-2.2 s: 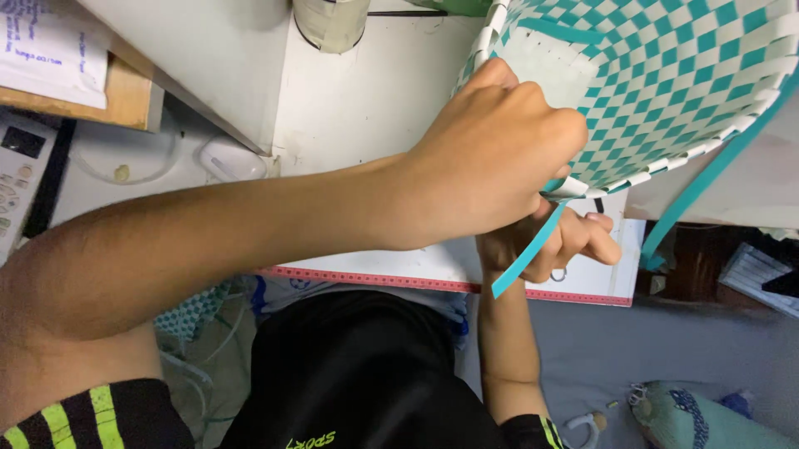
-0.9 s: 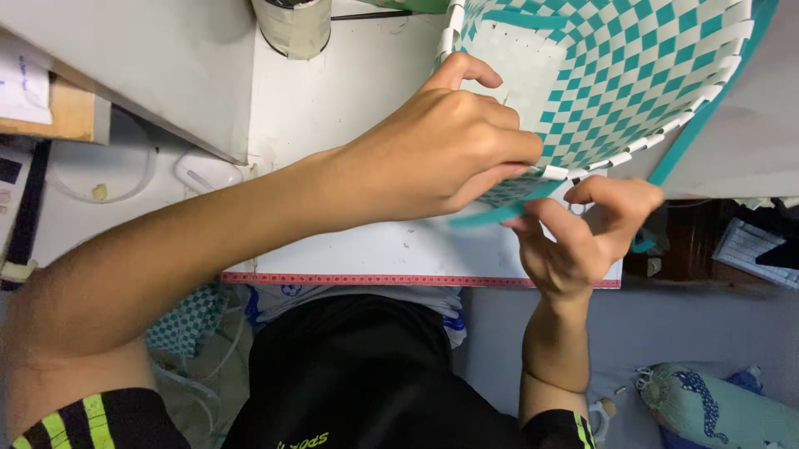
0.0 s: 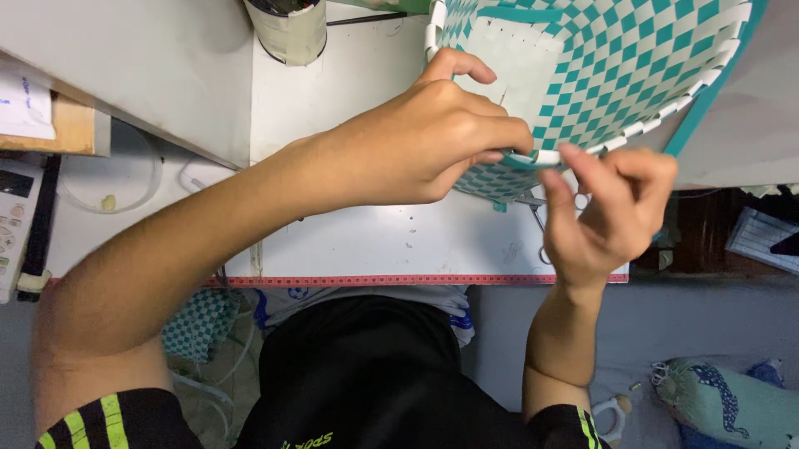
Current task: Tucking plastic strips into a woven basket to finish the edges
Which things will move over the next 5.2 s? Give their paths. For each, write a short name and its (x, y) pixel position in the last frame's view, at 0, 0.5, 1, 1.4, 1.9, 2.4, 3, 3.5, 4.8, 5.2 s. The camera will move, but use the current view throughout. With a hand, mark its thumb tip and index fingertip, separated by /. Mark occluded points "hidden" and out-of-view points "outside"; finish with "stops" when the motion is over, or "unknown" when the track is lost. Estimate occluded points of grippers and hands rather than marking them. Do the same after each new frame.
teal and white woven basket: (581, 75) (581, 80) (586, 78) (585, 80) (585, 77) (583, 76) (578, 76) (579, 72) (568, 56) (567, 56)
teal plastic strip: (531, 165) (544, 184) (564, 188) (553, 194) (547, 194) (540, 192) (539, 182) (533, 168) (522, 156) (514, 153)
left hand: (484, 143)/(518, 155) (516, 178)/(508, 180) (504, 162)/(514, 173) (498, 153)/(508, 174) (502, 155)/(513, 176) (490, 153)/(515, 172) (500, 150)/(516, 173) (496, 148)/(511, 176) (488, 134)/(499, 153) (475, 122)/(486, 152)
right hand: (549, 170)/(568, 149) (515, 198)/(540, 197) (530, 218)/(559, 208) (552, 216)/(556, 216) (542, 206)/(543, 216) (532, 207)/(534, 213) (526, 197)/(530, 203) (554, 157)/(546, 163) (547, 143)/(539, 147) (529, 146)/(530, 148)

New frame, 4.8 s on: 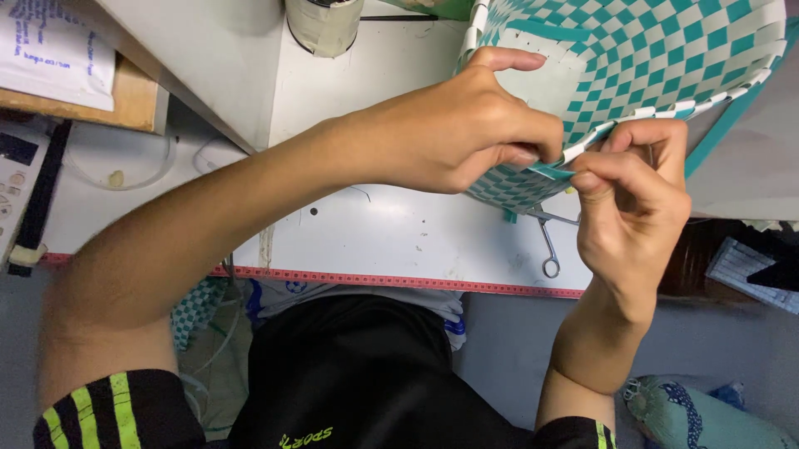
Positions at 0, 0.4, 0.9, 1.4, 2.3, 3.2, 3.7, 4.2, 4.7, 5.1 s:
teal plastic strip: (553, 172) (546, 169) (546, 169) (543, 166) (553, 172) (545, 184) (536, 194) (566, 192) (574, 193) (566, 185)
left hand: (525, 148)/(536, 168) (513, 135)/(523, 166) (519, 143)/(532, 161) (470, 132)/(554, 161) (552, 148)/(549, 153) (536, 131)/(522, 159) (517, 128)/(520, 155) (526, 160)/(528, 164) (557, 173)/(547, 184) (540, 156)/(542, 177)
right hand: (582, 162)/(569, 165) (565, 163)/(561, 165) (549, 179)/(555, 176) (555, 173)/(566, 158) (552, 170)/(565, 196) (532, 158)/(563, 198) (538, 203)/(546, 179) (565, 213)/(573, 211) (576, 208)/(583, 204) (590, 187)/(583, 189)

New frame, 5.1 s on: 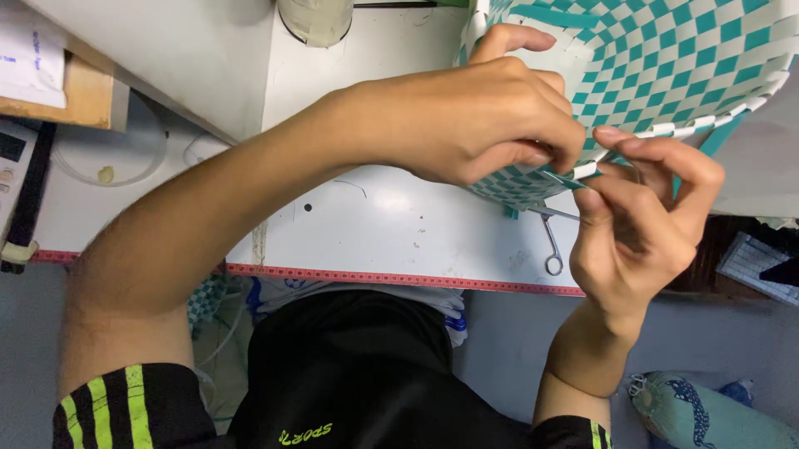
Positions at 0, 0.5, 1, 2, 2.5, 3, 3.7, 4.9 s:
teal and white woven basket: (624, 81) (616, 74) (613, 72) (616, 70) (607, 67) (608, 72) (604, 70) (618, 77)
teal plastic strip: (568, 182) (568, 182) (560, 172) (557, 155) (567, 177) (573, 171) (579, 182) (581, 194)
left hand: (541, 151)/(542, 173) (524, 128)/(530, 167) (519, 125)/(532, 168) (527, 135)/(549, 158) (514, 146)/(555, 165) (523, 139)/(556, 166) (531, 129)/(540, 157) (543, 120)/(521, 129)
right hand: (592, 184)/(586, 186) (593, 178)/(584, 181) (580, 169)/(577, 174) (573, 153)/(583, 164) (546, 155)/(573, 183) (562, 153)/(572, 184) (544, 142)/(595, 137) (569, 142)/(573, 169)

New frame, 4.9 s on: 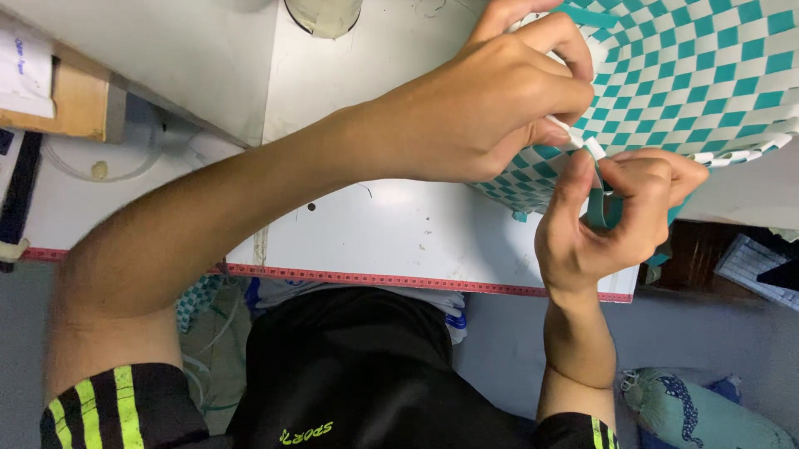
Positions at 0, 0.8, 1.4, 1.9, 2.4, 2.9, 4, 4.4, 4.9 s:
teal and white woven basket: (649, 85) (644, 81) (648, 84) (636, 75) (643, 73) (624, 64) (620, 64) stops
teal plastic strip: (601, 206) (617, 196) (597, 181) (583, 176) (601, 174) (611, 154) (612, 140) (619, 133) (611, 117)
left hand: (565, 127)/(542, 136) (554, 133)/(538, 134) (561, 131)/(558, 126) (564, 130)/(558, 137) (490, 91)/(534, 140) (488, 91)/(540, 129) (504, 86)/(551, 122) (519, 78)/(548, 123) (509, 81)/(582, 112)
right hand: (591, 151)/(593, 179) (564, 151)/(597, 186) (528, 153)/(605, 187) (581, 179)/(597, 156) (567, 171)/(591, 161) (589, 142)/(595, 155) (601, 148)/(610, 124) (608, 138)/(607, 124) (628, 120)/(605, 104)

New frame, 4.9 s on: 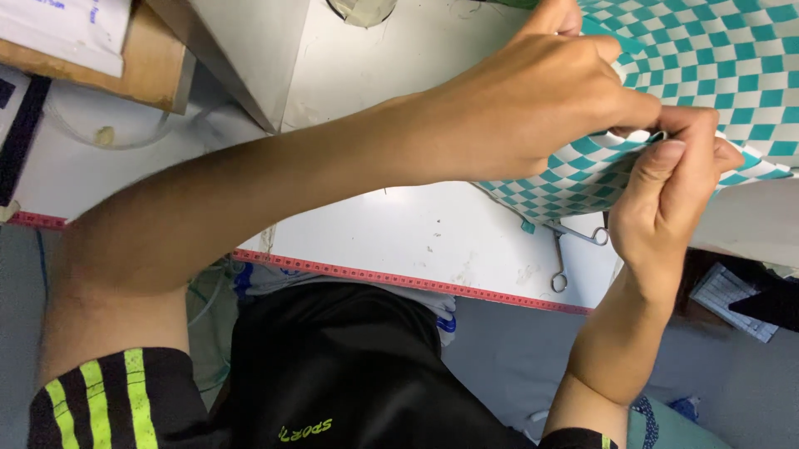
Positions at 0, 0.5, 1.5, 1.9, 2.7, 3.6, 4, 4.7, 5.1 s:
teal and white woven basket: (668, 90) (673, 92) (678, 84) (683, 82) (695, 90) (705, 91) (691, 75) stops
teal plastic strip: (650, 142) (654, 141) (638, 146) (638, 153) (653, 170) (672, 194) (678, 155) (665, 147) (664, 162)
left hand: (553, 94)/(627, 134) (538, 106)/(592, 135) (529, 112)/(581, 134) (553, 111)/(593, 144) (538, 108)/(601, 137) (556, 107)/(635, 122) (550, 101)/(611, 112) (544, 106)/(558, 138) (531, 101)/(563, 133)
right hand: (674, 148)/(641, 128) (661, 151)/(645, 117) (652, 144)/(640, 141) (661, 149)/(641, 151) (649, 166)/(656, 158) (646, 145)/(638, 156) (654, 132)/(637, 134) (633, 138)/(624, 135) (619, 140)/(631, 142)

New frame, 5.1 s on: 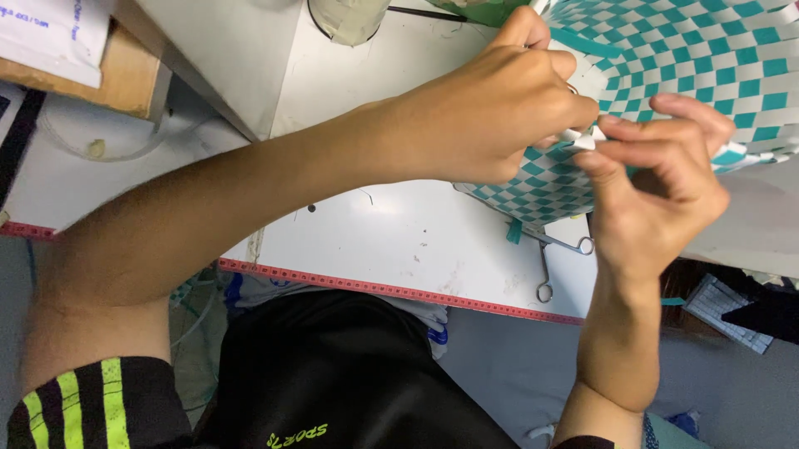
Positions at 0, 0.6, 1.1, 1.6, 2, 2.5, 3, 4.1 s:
teal and white woven basket: (647, 87) (662, 101) (666, 100) (665, 96) (664, 96) (665, 100) (668, 97) (679, 105)
teal plastic strip: (629, 167) (628, 176) (622, 157) (624, 192) (621, 196) (610, 207) stops
left hand: (504, 111)/(534, 140) (573, 143)/(546, 141) (506, 114)/(535, 144) (516, 117)/(545, 148) (550, 115)/(574, 137) (576, 152)/(569, 149) (576, 157)/(553, 151) (569, 171)/(564, 168)
right hand: (586, 147)/(599, 149) (617, 180)/(609, 160) (634, 161)/(613, 160) (583, 180)/(619, 165) (589, 138)/(594, 157) (603, 153)/(594, 178) (598, 171)/(597, 156) (596, 192)/(589, 161)

